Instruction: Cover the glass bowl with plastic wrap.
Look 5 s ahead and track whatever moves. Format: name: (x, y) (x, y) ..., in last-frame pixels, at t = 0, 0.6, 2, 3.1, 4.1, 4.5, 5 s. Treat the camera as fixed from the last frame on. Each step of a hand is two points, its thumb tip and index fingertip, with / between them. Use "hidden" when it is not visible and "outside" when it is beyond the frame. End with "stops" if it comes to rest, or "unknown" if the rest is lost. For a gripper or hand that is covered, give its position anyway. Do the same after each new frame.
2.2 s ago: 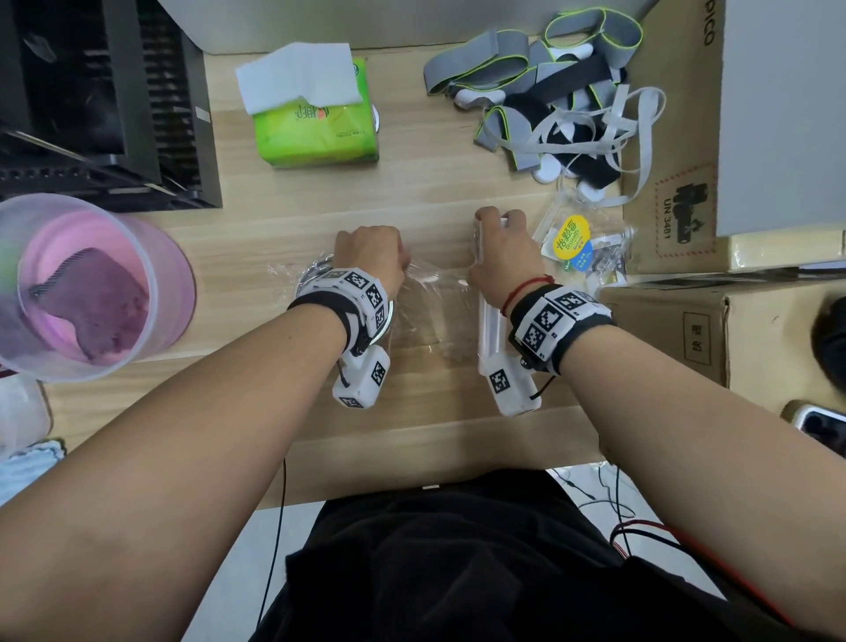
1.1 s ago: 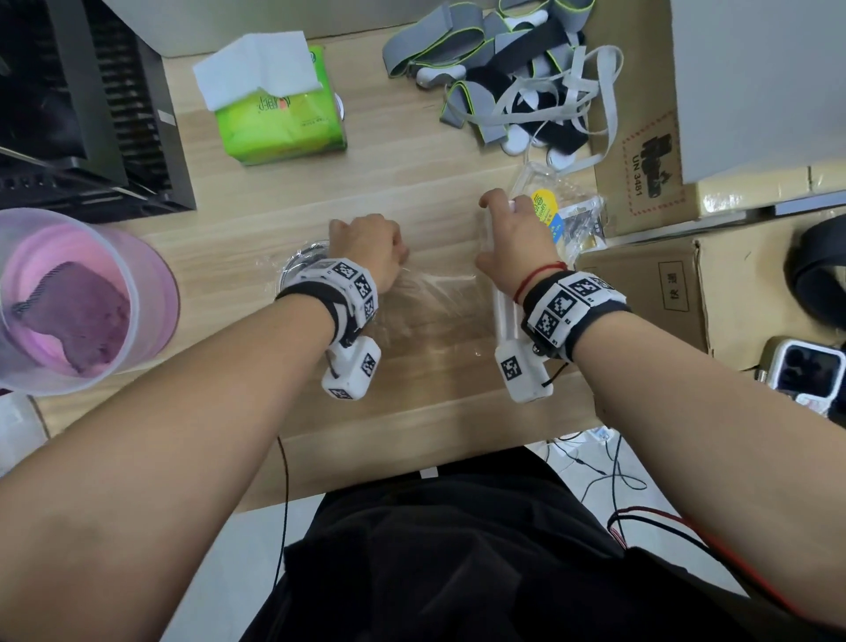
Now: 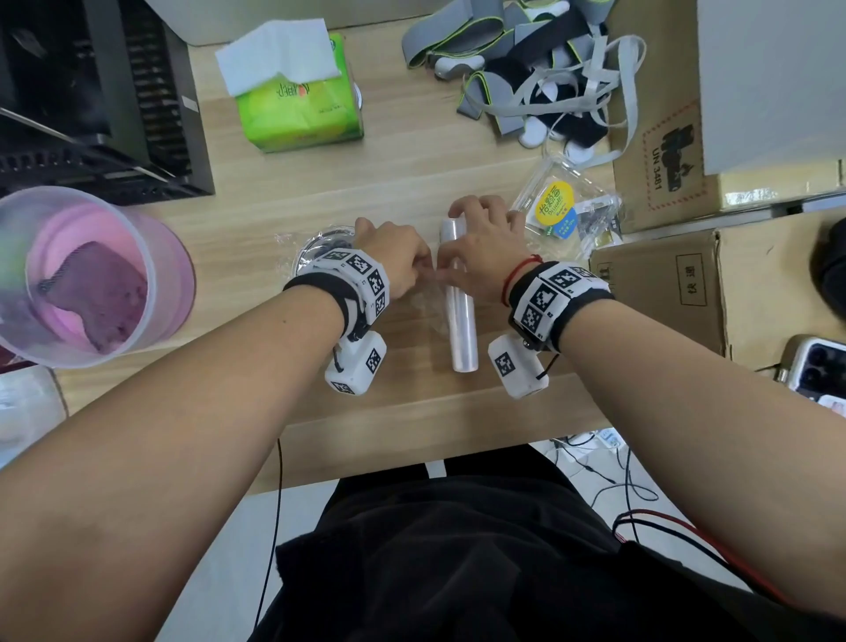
roll of plastic wrap: (459, 294) (474, 286) (483, 277) (504, 269) (509, 266) (500, 265) (502, 271)
sheet of clear plastic wrap: (390, 281) (385, 279) (376, 274) (357, 271) (346, 270) (338, 272) (344, 279)
left hand: (417, 256)/(425, 272) (422, 257)/(424, 272) (417, 279)/(413, 288) (412, 300)/(409, 304) (404, 310)/(399, 316) (442, 314)/(431, 280) (310, 251)/(298, 228)
right hand: (432, 273)/(448, 273) (450, 258)/(447, 256) (436, 280)/(448, 290) (462, 269)/(467, 278) (459, 265)/(470, 273) (456, 262)/(442, 245) (383, 285)/(404, 286)

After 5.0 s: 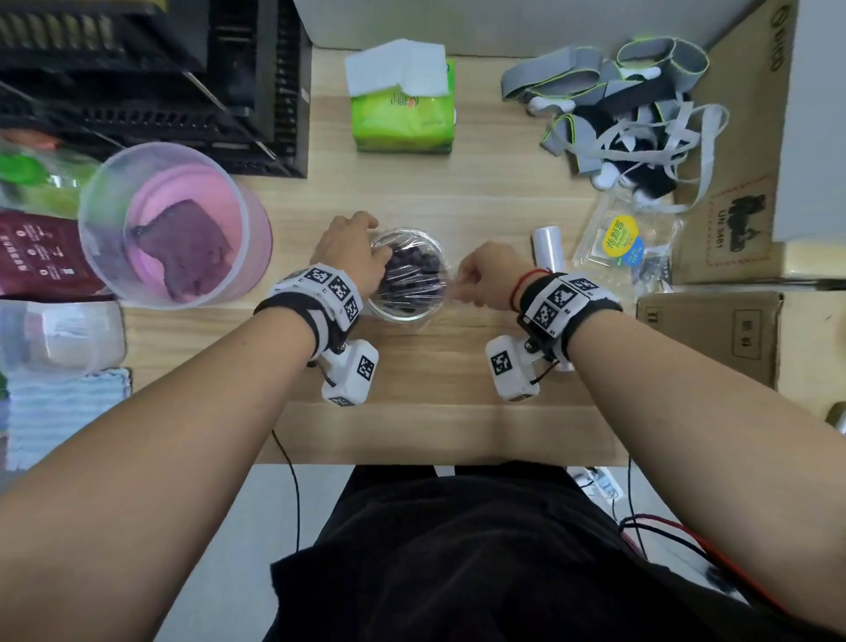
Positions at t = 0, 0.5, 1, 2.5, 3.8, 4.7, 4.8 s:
left hand: (387, 245)/(378, 222) (365, 260)/(378, 233) (371, 243)/(379, 238) (403, 215)/(399, 220) (407, 215)/(408, 224) (368, 211)/(374, 228) (364, 202)/(370, 221)
right hand: (446, 287)/(464, 292) (460, 275)/(465, 290) (449, 247)/(445, 248) (436, 226)/(441, 233) (434, 225)/(440, 240) (429, 230)/(440, 239) (427, 228)/(440, 238)

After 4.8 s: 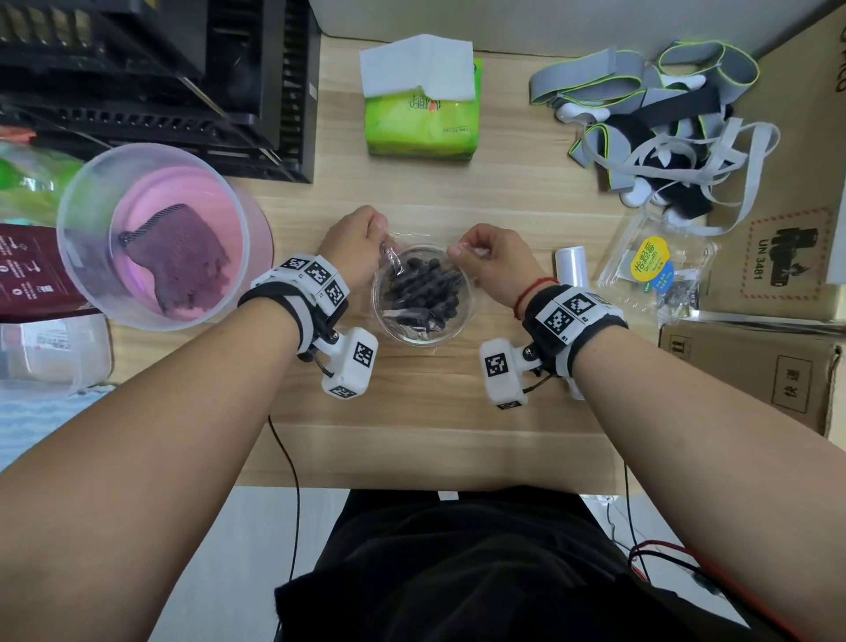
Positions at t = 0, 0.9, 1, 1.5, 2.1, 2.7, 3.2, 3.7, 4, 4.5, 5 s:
sheet of clear plastic wrap: (422, 285) (421, 281) (423, 281) (423, 285) (424, 290) (423, 290) (423, 289) (425, 294) (429, 291) (426, 301) (424, 312)
glass bowl of dark berries: (422, 295) (422, 295) (422, 295) (422, 295) (422, 295) (422, 295) (422, 295) (422, 295) (422, 295) (425, 310) (423, 322)
left hand: (376, 215)/(382, 235) (392, 230)/(385, 247) (392, 231)/(386, 252) (400, 243)/(388, 249) (397, 253)/(382, 249) (416, 233)/(411, 245) (413, 232)/(410, 243) (408, 233)/(405, 237) (431, 248)/(427, 219) (430, 251)/(427, 247) (412, 263)/(420, 268)
right hand: (445, 246)/(458, 257) (456, 240)/(470, 253) (455, 240)/(469, 254) (452, 243)/(465, 263) (458, 249)/(463, 266) (423, 240)/(438, 246) (434, 234)/(445, 242) (453, 237)/(457, 247) (442, 236)/(447, 240) (438, 262)/(444, 266) (439, 269)/(440, 275)

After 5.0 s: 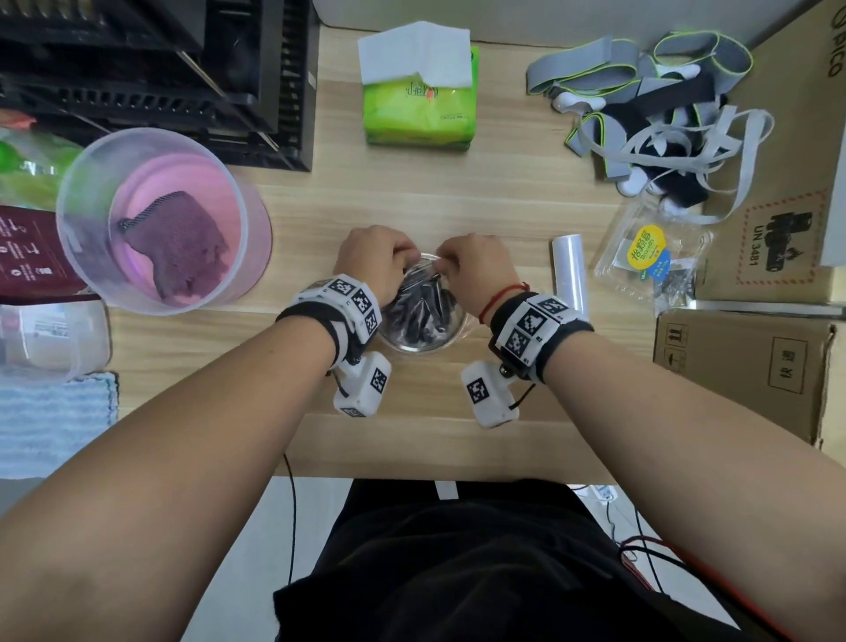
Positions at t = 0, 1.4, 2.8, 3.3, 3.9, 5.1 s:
sheet of clear plastic wrap: (422, 299) (418, 291) (438, 256) (439, 254) stops
glass bowl of dark berries: (420, 304) (416, 296) (434, 259) (435, 254) stops
left hand: (410, 250)/(418, 255) (390, 318)/(372, 291) (431, 315)/(407, 206) (433, 310)/(403, 200) (447, 307)/(407, 201) (445, 314)/(409, 206)
right hand: (437, 256)/(438, 263) (466, 286)/(465, 295) (453, 299)/(452, 309) (460, 294)/(464, 308) (461, 301)/(463, 308) (487, 257)/(483, 269)

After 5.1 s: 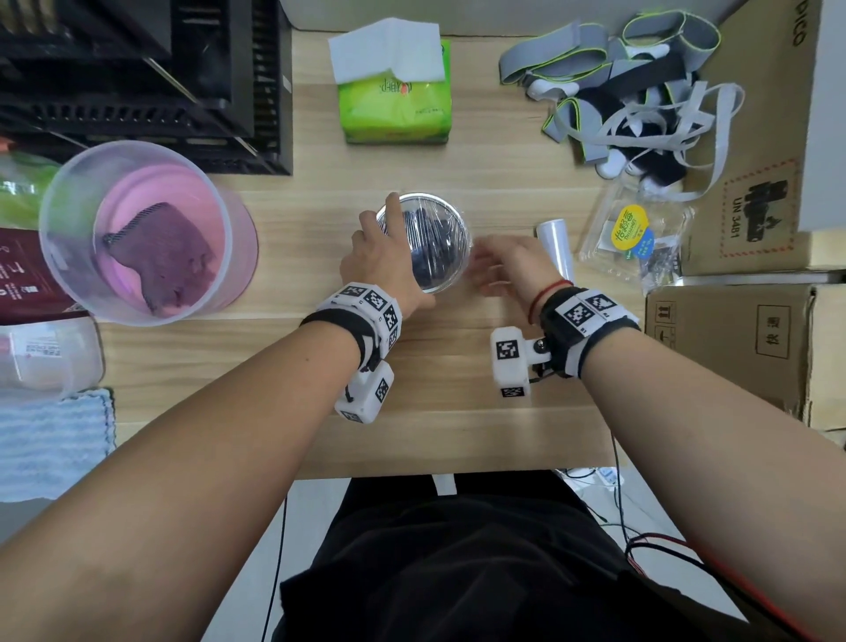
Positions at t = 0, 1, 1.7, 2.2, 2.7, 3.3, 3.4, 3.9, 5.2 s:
left hand: (434, 306)/(391, 201) (428, 300)/(390, 200) (425, 291)/(389, 198) (420, 301)/(391, 199) (431, 295)/(391, 198) (427, 303)/(390, 198) stops
right hand: (471, 247)/(469, 259) (470, 255)/(483, 239) (462, 216)/(464, 222) (458, 213)/(468, 224) (463, 226)/(458, 229) (449, 210)/(450, 221) (448, 211)/(455, 227) (435, 197)/(430, 198) (438, 201)/(456, 220)

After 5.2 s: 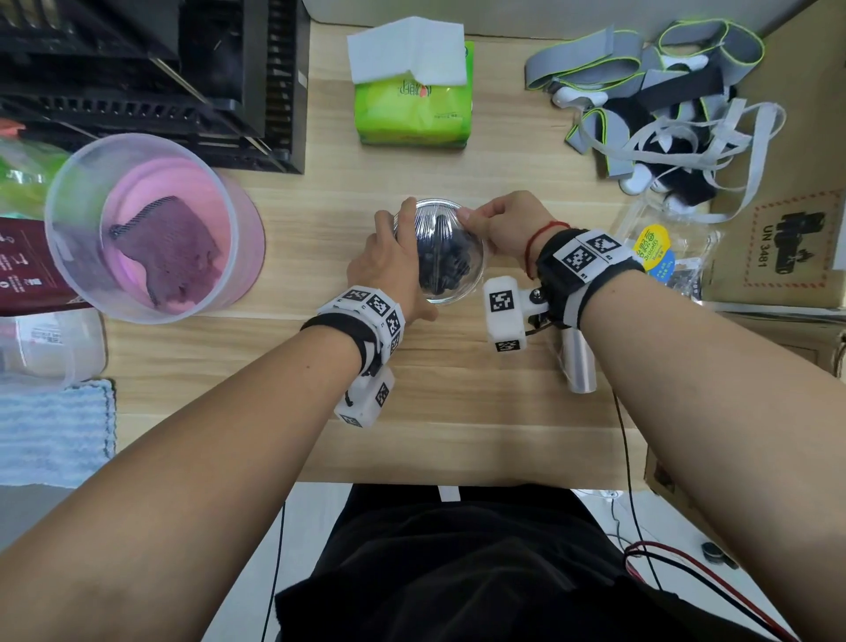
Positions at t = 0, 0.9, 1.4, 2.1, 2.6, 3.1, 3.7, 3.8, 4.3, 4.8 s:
sheet of clear plastic wrap: (440, 250) (436, 259) (442, 275) (448, 290) (443, 284) (442, 280) (436, 259) (438, 258) (440, 254) (441, 248)
glass bowl of dark berries: (439, 250) (437, 259) (443, 275) (450, 290) (447, 283) (448, 278) (440, 256) (442, 255) (443, 249) (442, 246)
left hand: (436, 321)/(409, 204) (380, 256)/(394, 246) (402, 250)/(420, 237) (413, 253)/(423, 254) (398, 242)/(401, 258) (389, 253)/(400, 282) (391, 281)/(401, 284) (393, 280)/(403, 280) (392, 276)/(400, 278) (389, 269)/(398, 267)
right hand: (452, 210)/(469, 230) (458, 213)/(473, 229) (461, 230)/(475, 241) (460, 239)/(471, 250) (466, 233)/(476, 244) (470, 228)/(479, 241) (479, 214)/(484, 243) (481, 212)/(485, 243) (482, 208)/(487, 228) (483, 209)/(489, 228)

